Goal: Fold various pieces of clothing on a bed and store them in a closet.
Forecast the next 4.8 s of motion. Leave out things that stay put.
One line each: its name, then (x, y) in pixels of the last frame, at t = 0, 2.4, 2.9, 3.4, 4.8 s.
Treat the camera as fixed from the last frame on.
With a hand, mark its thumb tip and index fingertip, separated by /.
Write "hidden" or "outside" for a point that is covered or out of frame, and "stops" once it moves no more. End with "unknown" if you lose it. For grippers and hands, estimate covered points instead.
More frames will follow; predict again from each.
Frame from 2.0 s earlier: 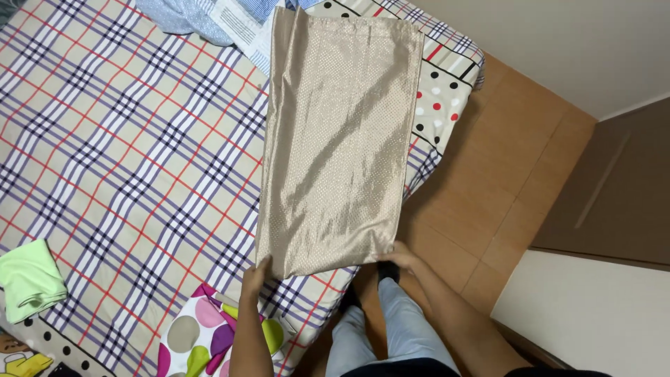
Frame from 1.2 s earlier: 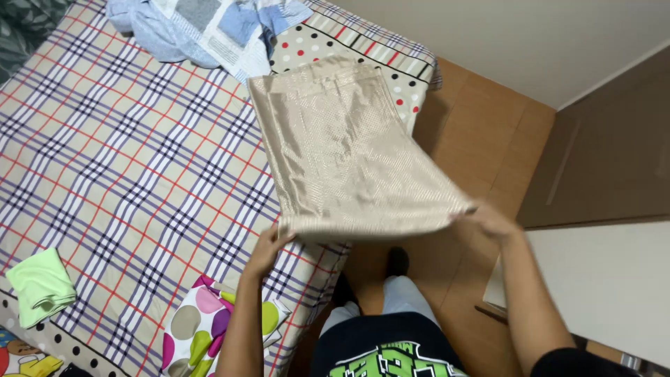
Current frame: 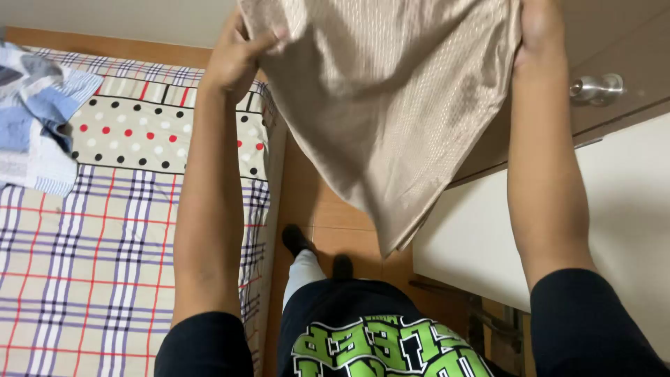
beige satin cloth: (387, 94) (294, 74) (136, 178) hidden (88, 355)
left hand: (280, 33)/(280, 19) (109, 55)/(95, 85) outside unknown

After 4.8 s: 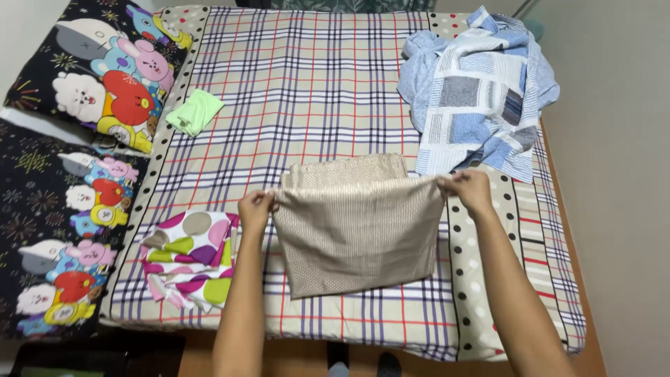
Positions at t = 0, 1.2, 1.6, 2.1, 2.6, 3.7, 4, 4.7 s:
beige satin cloth: (358, 230) (348, 283) (343, 242) (346, 240) (342, 239) (308, 279) (244, 341) outside
left hand: (272, 192)/(272, 195) (289, 353)/(292, 348) (264, 241)/(255, 240) (286, 254)/(262, 257) (301, 269)/(300, 264) (306, 301)/(302, 289) (245, 371)/(233, 343) outside
right hand: (440, 182)/(449, 186) (419, 337)/(424, 337) (422, 225)/(437, 221) (405, 251)/(427, 247) (384, 228)/(388, 223) (338, 290)/(336, 276) (281, 315)/(274, 320) outside

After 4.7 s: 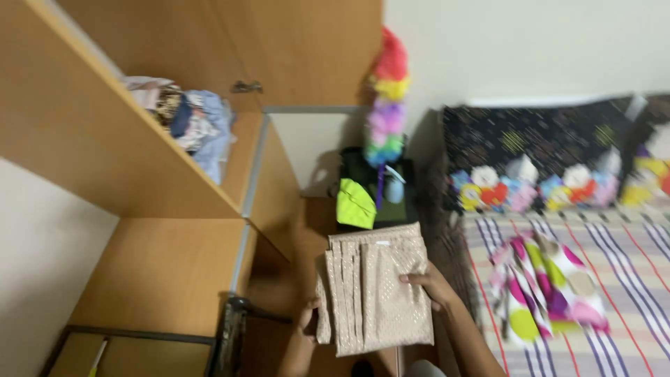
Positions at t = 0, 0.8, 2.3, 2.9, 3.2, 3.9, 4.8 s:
beige satin cloth: (377, 290) (286, 218) (69, 235) (56, 237) (7, 277) hidden hidden
left hand: (320, 301)/(334, 288) (284, 250)/(273, 244) (71, 293)/(60, 292) (82, 227)/(48, 242) (140, 219)/(102, 223) (388, 198)/(386, 178) (492, 302)/(502, 285)
right hand: (401, 281)/(400, 257) (308, 201)/(293, 189) (115, 237)/(100, 218) (163, 225)/(142, 203) (206, 224)/(188, 202) (427, 192)/(441, 169) (547, 340)/(597, 348)

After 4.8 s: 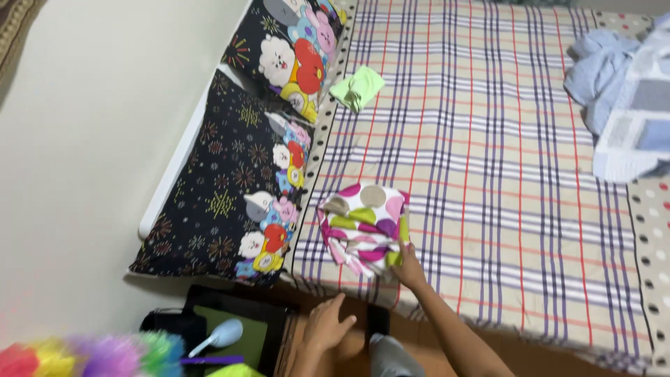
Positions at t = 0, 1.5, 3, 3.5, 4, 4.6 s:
multicolored polka dot cloth: (364, 227) (430, 199) (536, 234) (605, 138) (589, 184) (575, 225)
left hand: (352, 317)/(339, 293) (444, 99)/(430, 120) (423, 157)/(431, 146) outside unknown
right hand: (390, 262)/(402, 230) (505, 190)/(506, 182) outside outside unknown

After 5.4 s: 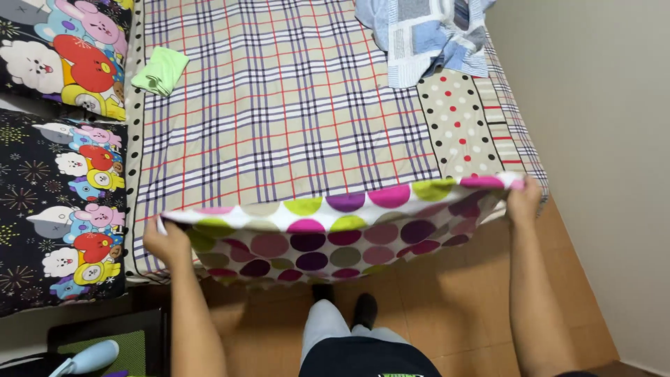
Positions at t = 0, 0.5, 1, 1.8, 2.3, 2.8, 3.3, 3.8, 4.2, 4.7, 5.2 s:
multicolored polka dot cloth: (337, 232) (339, 147) (343, 10) (336, 135) (334, 138) (315, 123) (304, 111) (307, 135) (306, 136) (315, 126) (274, 123)

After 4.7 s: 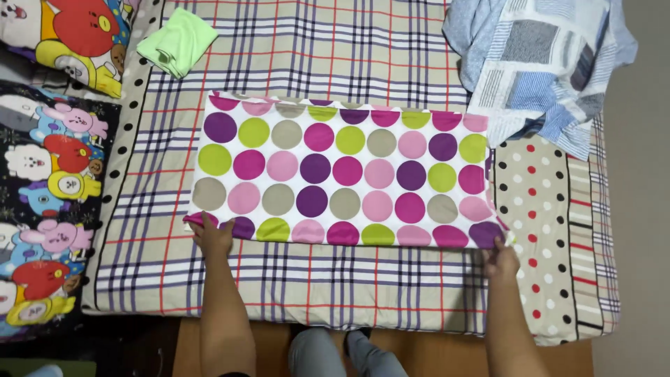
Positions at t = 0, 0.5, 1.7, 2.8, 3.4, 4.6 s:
multicolored polka dot cloth: (343, 175) (295, 169) (254, 173) (276, 216) (271, 250) (236, 238)
left hand: (234, 219)/(199, 214) (209, 230)/(192, 225) (189, 176)/(187, 171) (203, 279)/(201, 278) (186, 259)/(169, 248) (198, 245)/(211, 248)
right hand: (498, 238)/(501, 236) (316, 156)/(323, 146) (332, 216)/(340, 221) (341, 279)/(352, 278) (367, 268)/(368, 258) (206, 290)/(197, 270)

